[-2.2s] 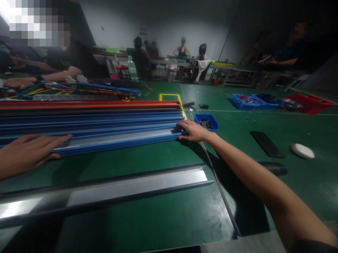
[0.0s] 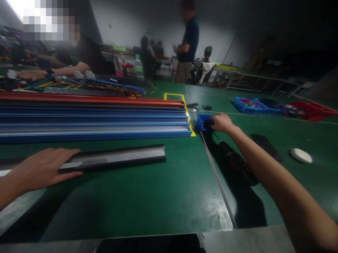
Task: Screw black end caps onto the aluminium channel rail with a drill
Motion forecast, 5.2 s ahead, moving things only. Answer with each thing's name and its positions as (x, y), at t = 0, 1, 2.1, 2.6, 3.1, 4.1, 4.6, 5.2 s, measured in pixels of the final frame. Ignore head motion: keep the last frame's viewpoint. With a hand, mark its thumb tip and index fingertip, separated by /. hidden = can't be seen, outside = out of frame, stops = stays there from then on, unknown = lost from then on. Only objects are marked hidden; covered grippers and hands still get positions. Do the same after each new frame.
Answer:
black and silver aluminium channel rail: (53, 165) (48, 167) (31, 168) (32, 166) (34, 164) (54, 156) (66, 156) (66, 156)
black end cap: (210, 124) (171, 150) (168, 151) (168, 151) (174, 154) (179, 158) (180, 163) (175, 169)
left hand: (78, 169)/(78, 154) (82, 168)/(79, 153) (81, 168)/(79, 151) (44, 161)/(42, 154) (56, 157)/(56, 151) (75, 149)/(77, 138) (176, 182)/(173, 180) (173, 179)/(172, 173)
right hand: (211, 126)/(209, 122) (173, 152)/(170, 147) (166, 165)/(168, 137) (163, 163)/(160, 144) (168, 164)/(166, 147) (175, 170)/(172, 143) (176, 180)/(172, 155) (167, 181)/(170, 158)

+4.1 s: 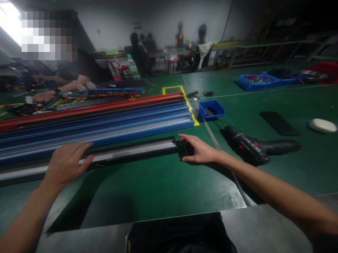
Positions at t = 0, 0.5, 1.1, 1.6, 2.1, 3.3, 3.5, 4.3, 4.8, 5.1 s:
black and silver aluminium channel rail: (77, 162) (84, 160) (84, 160) (84, 160) (84, 160) (84, 160) (84, 160) (88, 158) (93, 158) (83, 160)
black end cap: (185, 148) (186, 153) (183, 159) (183, 160) (180, 163) (178, 155) (180, 157) (178, 142) (177, 145) (177, 145)
left hand: (92, 154)/(92, 145) (184, 171)/(182, 170) (181, 168)/(179, 163) (179, 165)/(178, 163) (178, 166)/(177, 164) (174, 161)/(178, 154) (175, 162)/(178, 153) (169, 135)/(165, 135) (179, 152)/(180, 145) (179, 152)/(180, 145)
right hand: (183, 160)/(176, 135) (184, 169)/(177, 146) (176, 171)/(176, 150) (182, 167)/(176, 155) (182, 170)/(178, 162) (181, 156)/(181, 155) (182, 154)/(180, 155) (181, 148)/(175, 133) (208, 115)/(202, 115) (212, 108)/(215, 105)

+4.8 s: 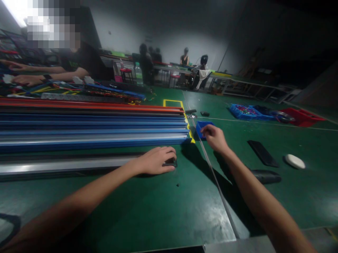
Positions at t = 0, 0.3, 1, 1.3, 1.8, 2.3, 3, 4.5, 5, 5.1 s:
black and silver aluminium channel rail: (77, 165) (67, 166) stops
right hand: (205, 135)/(199, 134) (208, 129)/(210, 126) unknown

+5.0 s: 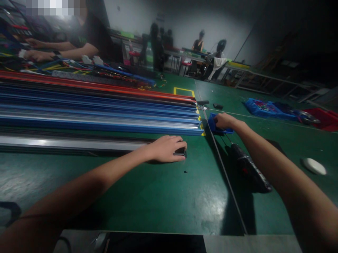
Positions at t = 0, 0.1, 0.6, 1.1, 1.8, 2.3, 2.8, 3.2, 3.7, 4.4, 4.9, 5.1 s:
black and silver aluminium channel rail: (82, 145) (82, 145) (82, 145) (82, 145) (82, 145) (82, 145) (82, 145) (82, 145) (82, 145) (97, 148) (91, 148) (90, 147)
black end cap: (182, 151) (182, 151) (182, 151) (182, 151) (182, 151) (182, 151) (182, 151) (182, 151) (182, 151) (178, 154) stops
left hand: (185, 159)/(184, 152) (185, 159)/(184, 151) (185, 158)/(184, 151) (185, 159)/(184, 151) (185, 158)/(185, 151) (185, 158)/(185, 151) (185, 158)/(185, 151) (185, 159)/(184, 151) (181, 162)/(180, 156) (175, 163)/(175, 156) (173, 162)/(174, 154) (174, 162)/(178, 152)
right hand: (216, 125)/(215, 126) (216, 125)/(215, 126) (216, 126)/(215, 127) (216, 126)/(214, 127) (217, 127)/(215, 129) (217, 127)/(214, 128) (214, 125)/(213, 126) (217, 122)/(220, 124) (193, 145)/(194, 148) (193, 148)/(191, 148) stops

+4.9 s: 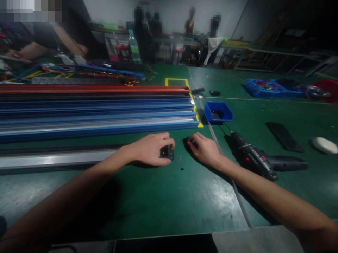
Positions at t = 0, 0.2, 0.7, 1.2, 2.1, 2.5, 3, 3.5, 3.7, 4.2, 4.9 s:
black and silver aluminium channel rail: (75, 157) (73, 158) (66, 159) stops
black cordless drill: (259, 159) (259, 159) (259, 159) (260, 160) (260, 190) (239, 158) (220, 158) (220, 159) (220, 158) (224, 159) (225, 160)
small black screw: (182, 169) (182, 169) (182, 169) hidden hidden hidden hidden hidden (155, 152) stops
left hand: (168, 160)/(169, 151) (170, 160)/(173, 149) (180, 163)/(180, 157) (181, 168)/(178, 172) (195, 193)/(184, 195) (189, 187)/(181, 187) (177, 181)/(183, 181) (163, 161)/(163, 163) (158, 153)/(153, 155) (160, 149)/(155, 147) (162, 151)/(156, 147)
right hand: (190, 142)/(190, 143) (191, 144)/(190, 143) (237, 137)/(234, 135) (276, 169)/(253, 153) (271, 181)/(252, 170) (229, 182)/(208, 158) (235, 178)/(210, 169) (228, 168)/(211, 171) (223, 160)/(213, 169) (229, 162)/(220, 172) (230, 163)/(219, 173)

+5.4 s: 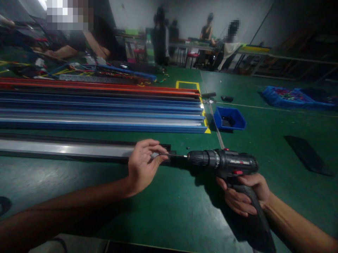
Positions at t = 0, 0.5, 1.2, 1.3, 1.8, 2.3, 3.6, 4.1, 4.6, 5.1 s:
black and silver aluminium channel rail: (78, 150) (78, 150) (87, 151) (87, 149) (81, 148) (79, 147) (84, 148) stops
black cordless drill: (233, 171) (244, 166) (239, 163) (239, 162) (240, 158) (237, 164) (235, 165) stops
small black screw: (157, 155) (168, 138) (169, 134) (169, 133) (175, 139) (169, 158) (170, 160) hidden hidden hidden
left hand: (167, 155)/(157, 145) (146, 137)/(149, 129) (170, 166)/(171, 156) (168, 164)/(169, 154) (165, 166)/(168, 152) (163, 164)/(168, 150) (164, 157)/(170, 148) (163, 148)/(171, 150) (164, 148)/(167, 153) (165, 148)/(167, 153)
right hand: (238, 177)/(226, 187) (252, 171)/(234, 179) (246, 167)/(232, 176) (244, 167)/(230, 176) (242, 163)/(231, 170) (240, 170)/(230, 179) (236, 172)/(227, 180) stops

